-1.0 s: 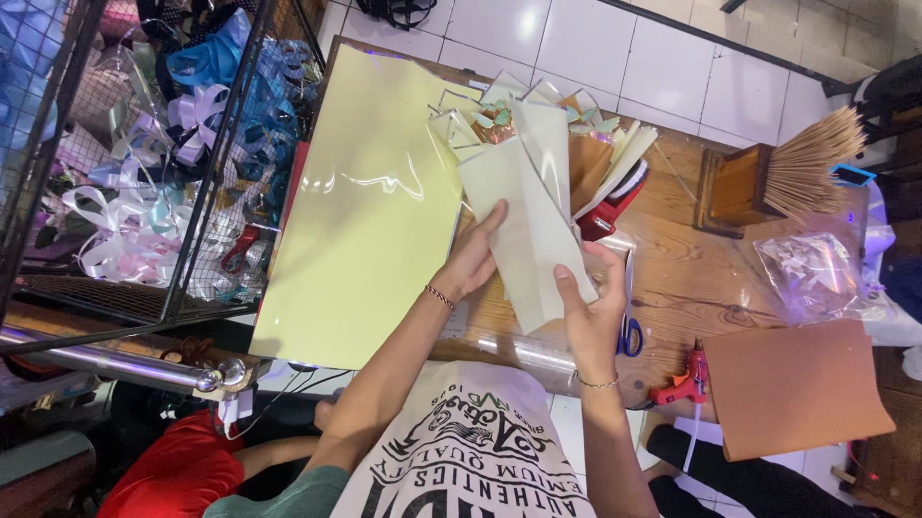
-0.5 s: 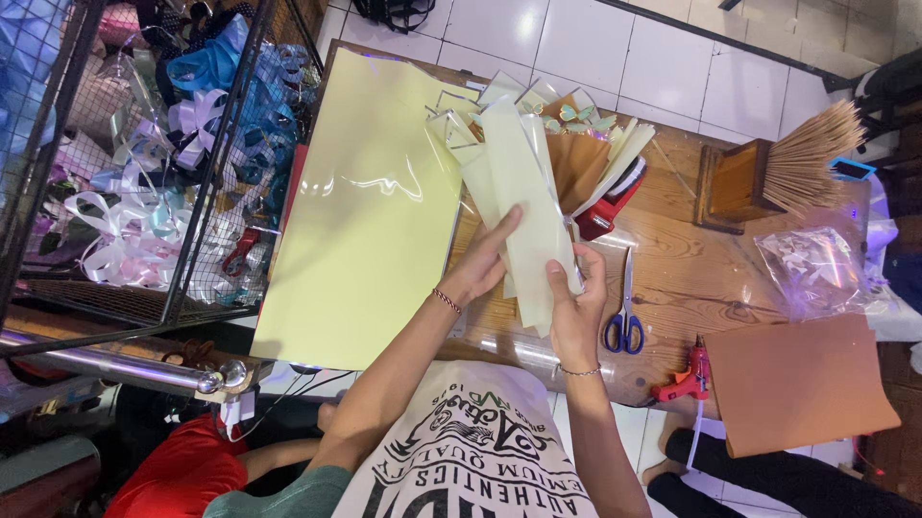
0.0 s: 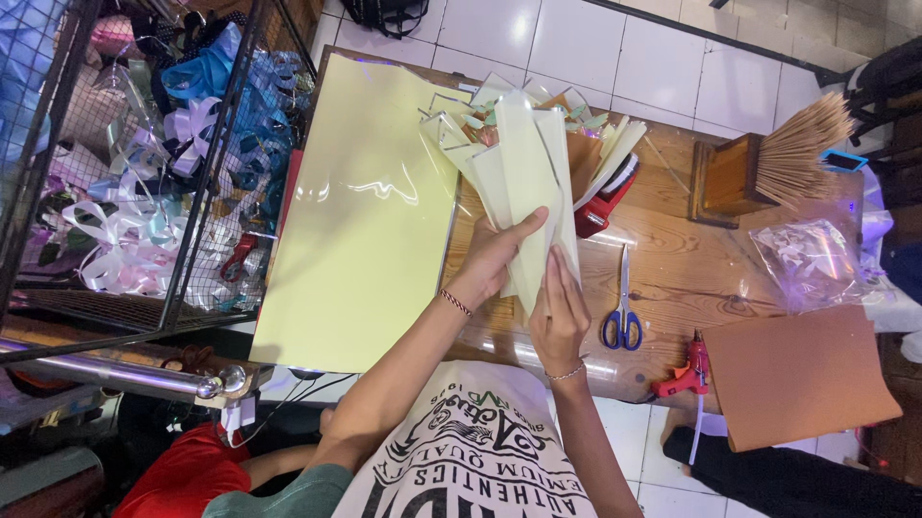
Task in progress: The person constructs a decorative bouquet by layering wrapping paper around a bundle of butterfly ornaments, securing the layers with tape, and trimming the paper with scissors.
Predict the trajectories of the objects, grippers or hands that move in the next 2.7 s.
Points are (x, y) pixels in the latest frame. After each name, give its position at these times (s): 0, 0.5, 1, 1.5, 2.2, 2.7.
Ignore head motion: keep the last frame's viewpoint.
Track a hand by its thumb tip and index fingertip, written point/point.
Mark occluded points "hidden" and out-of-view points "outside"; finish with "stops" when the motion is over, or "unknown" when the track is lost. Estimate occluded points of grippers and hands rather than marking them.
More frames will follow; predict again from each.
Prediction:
folded cream wrapping sheet: (534, 201) (557, 218) (564, 201) (539, 209) (541, 207) (565, 194)
left hand: (545, 211)/(534, 207) (549, 211)/(546, 211) (549, 203)/(541, 210) (509, 195)/(533, 199) (544, 201)/(527, 208) (553, 205)/(550, 215)
right hand: (543, 275)/(554, 256) (563, 274)/(585, 257) (560, 296)/(540, 264) (562, 300)/(578, 264) (543, 289)/(565, 274) (581, 289)/(586, 262)

